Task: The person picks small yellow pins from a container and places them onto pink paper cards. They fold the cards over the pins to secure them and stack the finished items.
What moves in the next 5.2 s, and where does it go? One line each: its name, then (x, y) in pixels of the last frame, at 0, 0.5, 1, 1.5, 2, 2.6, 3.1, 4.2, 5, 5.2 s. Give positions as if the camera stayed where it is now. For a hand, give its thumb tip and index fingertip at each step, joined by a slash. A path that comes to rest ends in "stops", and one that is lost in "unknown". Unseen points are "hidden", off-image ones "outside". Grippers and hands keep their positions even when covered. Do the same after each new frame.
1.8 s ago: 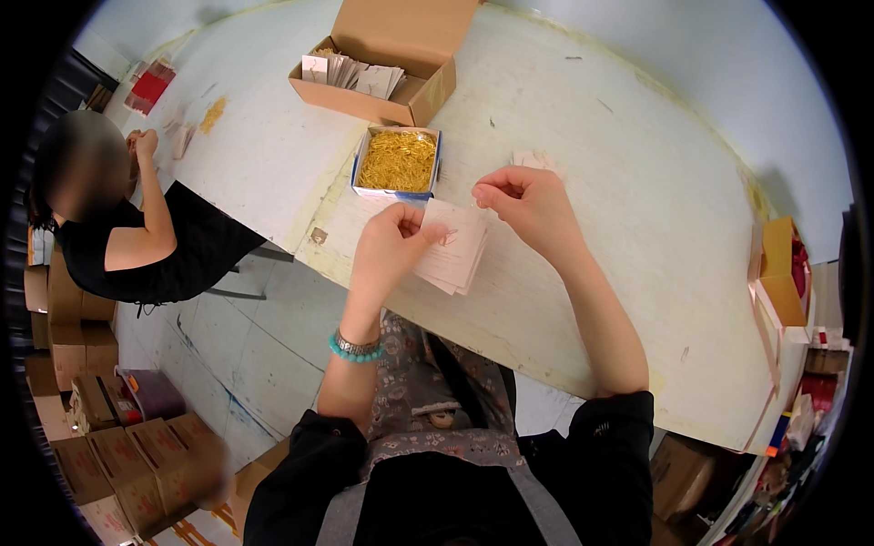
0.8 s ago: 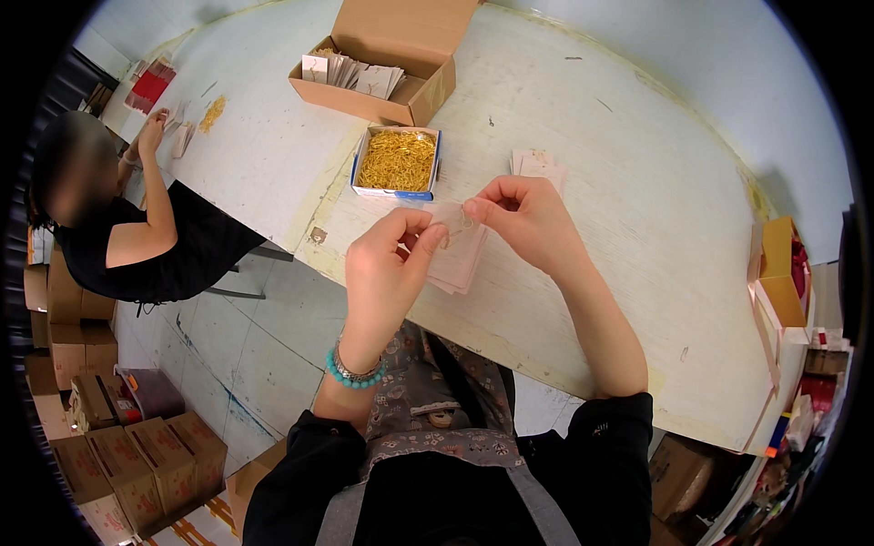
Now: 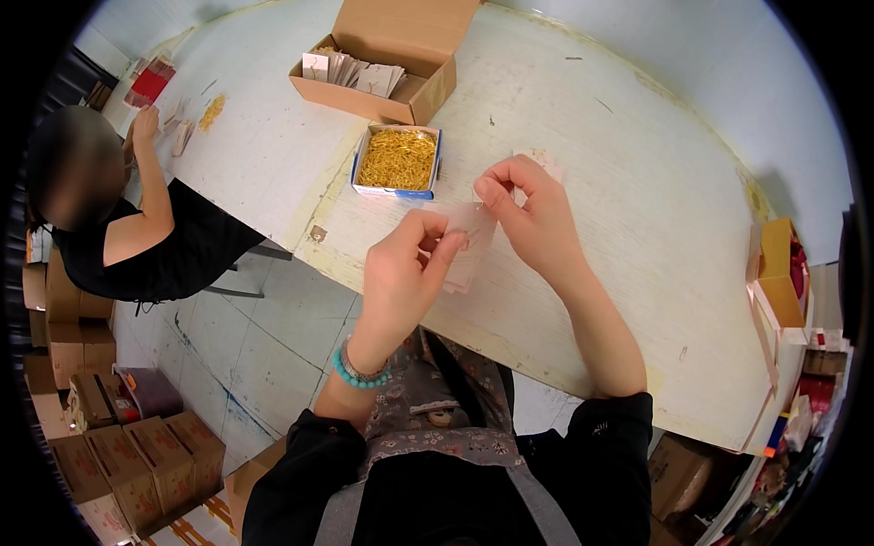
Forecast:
pink paper card: (466, 227) (532, 177) (536, 175) (536, 175) (536, 175) (536, 175) (536, 175) (536, 175) hidden hidden
pink paper card: hidden (439, 254) (439, 254) (439, 254) (439, 254) (439, 254) (450, 236) (457, 224) (514, 189) (540, 180)
small gold safety pin: hidden hidden hidden (435, 229) (442, 233) (431, 232) (475, 211) (471, 208) hidden hidden
left hand: (460, 238)/(449, 231) (418, 235)/(409, 224) (399, 237)/(392, 224) (428, 234)/(427, 215) (427, 239)/(426, 223) (425, 242)/(421, 228) (436, 228)/(424, 226) (436, 234)/(428, 229) (410, 243)/(405, 234) (397, 243)/(394, 234)
right hand: (480, 184)/(488, 191) (536, 139)/(543, 139) (417, 162)/(422, 164) (440, 221)/(435, 217) (448, 225)/(446, 235) (444, 231)/(440, 232) (480, 203)/(483, 209) (480, 202)/(483, 207) (498, 141)/(502, 139) (428, 168)/(429, 167)

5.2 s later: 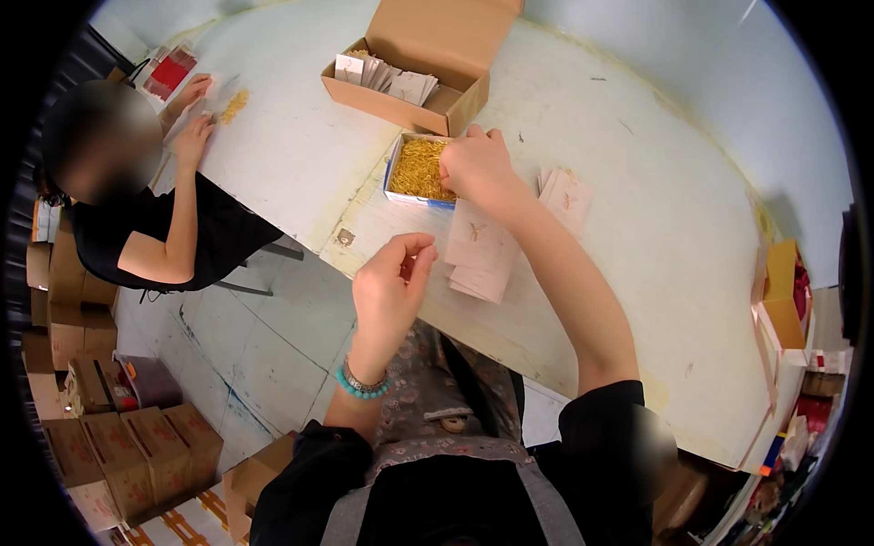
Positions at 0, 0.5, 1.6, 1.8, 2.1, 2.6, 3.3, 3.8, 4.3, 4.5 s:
small gold safety pin: hidden hidden (470, 246) (473, 250) (470, 251) (470, 246) (529, 194) (508, 230) (498, 236) (494, 237)
left hand: (426, 251)/(424, 242) (428, 251)/(426, 242) (457, 252)/(462, 241) (460, 256)/(462, 247) (456, 258)/(458, 250) (462, 254)/(458, 245) (465, 234)/(450, 230) (463, 234)/(457, 227) (456, 237)/(448, 224) (442, 233)/(436, 218)
right hand: (455, 179)/(456, 178) (450, 172)/(457, 180) (477, 244)/(476, 249) (479, 244)/(478, 252) (476, 246)/(475, 254) (475, 239)/(474, 247) (523, 211)/(524, 215) (515, 229)/(520, 237) (506, 237)/(511, 243) (502, 237)/(507, 243)

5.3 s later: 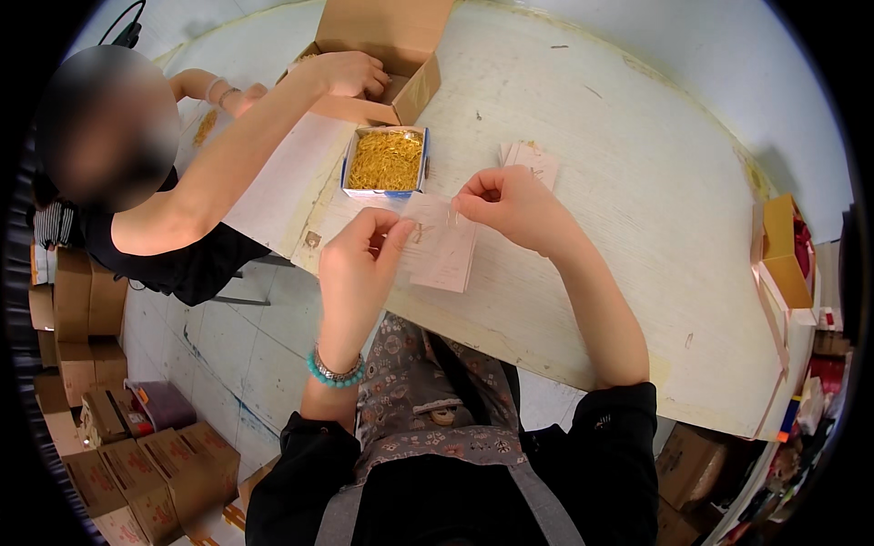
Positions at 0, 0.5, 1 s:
pink paper card: (427, 227) (433, 224) (464, 220)
small gold safety pin: (452, 209) (449, 209) (465, 184)
left hand: (409, 226)/(396, 226) (420, 235)/(410, 231) (448, 240)/(438, 230)
right hand: (457, 205)/(465, 213) (458, 205)/(467, 211) (477, 167)/(479, 173)

